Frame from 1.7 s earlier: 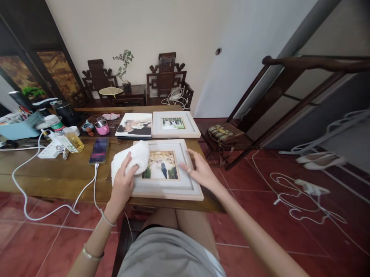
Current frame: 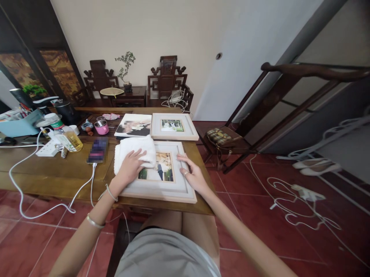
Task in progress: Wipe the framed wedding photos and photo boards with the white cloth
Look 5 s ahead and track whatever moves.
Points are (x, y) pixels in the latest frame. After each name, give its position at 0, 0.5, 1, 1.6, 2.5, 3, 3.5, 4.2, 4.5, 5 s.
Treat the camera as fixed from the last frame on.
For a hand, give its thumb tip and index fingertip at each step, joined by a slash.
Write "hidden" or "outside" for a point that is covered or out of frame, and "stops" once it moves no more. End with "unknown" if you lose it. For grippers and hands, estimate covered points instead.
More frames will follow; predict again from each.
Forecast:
white cloth: (135, 155) (137, 164) (136, 158) (135, 156) (133, 154) (139, 178) (135, 149) (136, 146) (133, 173) (135, 149)
left hand: (143, 166)/(149, 164) (145, 178)/(151, 176) (144, 171)/(148, 169) (143, 168)/(147, 165) (142, 166)/(146, 161) (145, 194)/(153, 191) (140, 160)/(146, 158) (142, 157)/(146, 153) (137, 187)/(146, 185) (142, 160)/(148, 156)
right hand: (181, 170)/(177, 160) (181, 170)/(177, 161) (180, 169)/(176, 161) (180, 170)/(176, 161) (181, 170)/(176, 161) (181, 170)/(176, 160) (180, 170)/(175, 160) (180, 170)/(174, 162) (181, 170)/(174, 161) (179, 174)/(169, 166)

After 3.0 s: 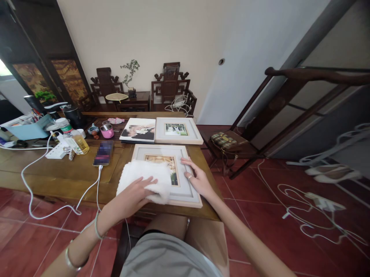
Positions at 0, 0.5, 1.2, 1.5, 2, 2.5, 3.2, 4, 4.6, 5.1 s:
white cloth: (144, 181) (140, 153) (140, 149) (138, 175) (140, 152) (146, 184) (139, 180) (145, 162) (154, 149) (153, 173)
left hand: (150, 197)/(159, 194) (145, 163)/(150, 162) (147, 160)/(151, 156) (143, 190)/(151, 188) (147, 163)/(153, 159) (150, 199)/(161, 196) (145, 195)/(155, 192) (156, 176)/(161, 173) (162, 162)/(167, 158) (159, 188)/(167, 185)
right hand: (186, 173)/(181, 164) (185, 174)/(180, 164) (186, 174)/(179, 166) (186, 174)/(179, 165) (184, 178)/(174, 169) (184, 175)/(176, 165) stops

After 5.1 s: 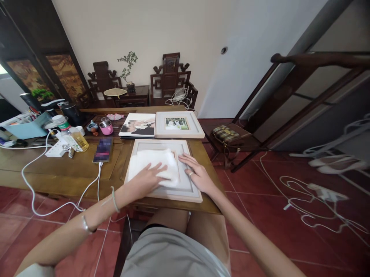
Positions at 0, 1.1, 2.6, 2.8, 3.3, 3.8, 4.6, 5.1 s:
white cloth: (153, 168) (135, 161) (137, 156) (159, 176) (133, 174) (166, 180) (136, 145) (131, 180)
left hand: (159, 183)/(168, 180) (140, 174)/(147, 173) (147, 169)/(154, 166) (165, 192)/(175, 188) (138, 190)/(144, 190) (175, 199)/(177, 199) (144, 155)/(147, 153) (133, 195)/(142, 192)

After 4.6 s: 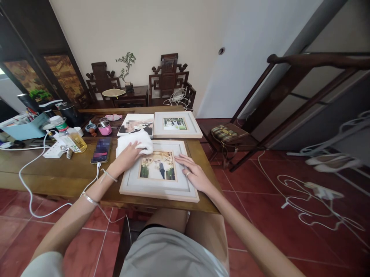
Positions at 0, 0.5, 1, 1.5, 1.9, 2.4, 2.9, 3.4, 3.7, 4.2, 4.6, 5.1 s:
white cloth: (134, 145) (129, 181) (135, 144) (140, 172) (142, 144) (151, 172) (153, 157) (163, 157) (163, 169) (153, 151) (157, 145) (128, 156)
left hand: (142, 155)/(145, 153) (131, 196)/(140, 192) (145, 155)/(151, 152) (149, 188)/(157, 185) (154, 154)/(158, 151) (158, 187)/(167, 184) (162, 172)/(168, 169) (173, 172)/(178, 168) (175, 188)/(176, 186) (161, 164)/(170, 160) (159, 155)/(169, 155) (126, 169)/(141, 165)
right hand: (184, 170)/(173, 160) (184, 170)/(173, 160) (182, 170)/(173, 160) (182, 170)/(173, 160) (182, 170)/(173, 160) (182, 170)/(173, 161) (182, 170)/(174, 159) (187, 160)/(180, 151) (185, 161)/(178, 152) (182, 169)/(174, 161) (183, 168)/(174, 160) (183, 167)/(177, 159)

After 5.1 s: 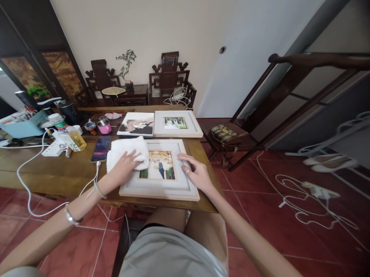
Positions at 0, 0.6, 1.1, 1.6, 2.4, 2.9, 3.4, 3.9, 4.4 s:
white cloth: (128, 155) (135, 157) (128, 165) (135, 142) (132, 153) (128, 171) (163, 178) (127, 171) (143, 172)
left hand: (126, 168)/(141, 164) (135, 170)/(149, 163) (127, 178)/(142, 176) (132, 153)/(144, 148) (131, 167)/(142, 159) (125, 190)/(141, 181) (167, 199)/(178, 194) (124, 192)/(143, 188) (145, 192)/(158, 189)

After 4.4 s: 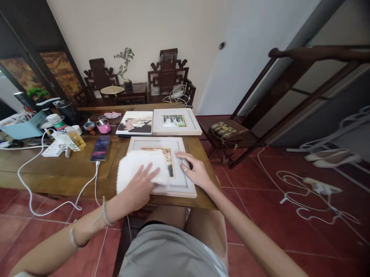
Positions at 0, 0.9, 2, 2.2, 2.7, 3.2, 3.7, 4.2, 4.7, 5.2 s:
white cloth: (142, 171) (144, 142) (127, 146) (124, 166) (134, 144) (136, 178) (138, 155) (145, 156) (150, 178) (152, 149)
left hand: (144, 190)/(157, 187) (146, 153)/(152, 151) (126, 153)/(135, 153) (122, 181)/(138, 176) (134, 156)/(146, 150) (129, 195)/(153, 190) (140, 169)/(154, 166) (147, 170)/(163, 164) (153, 195)/(170, 195) (156, 165)/(170, 160)

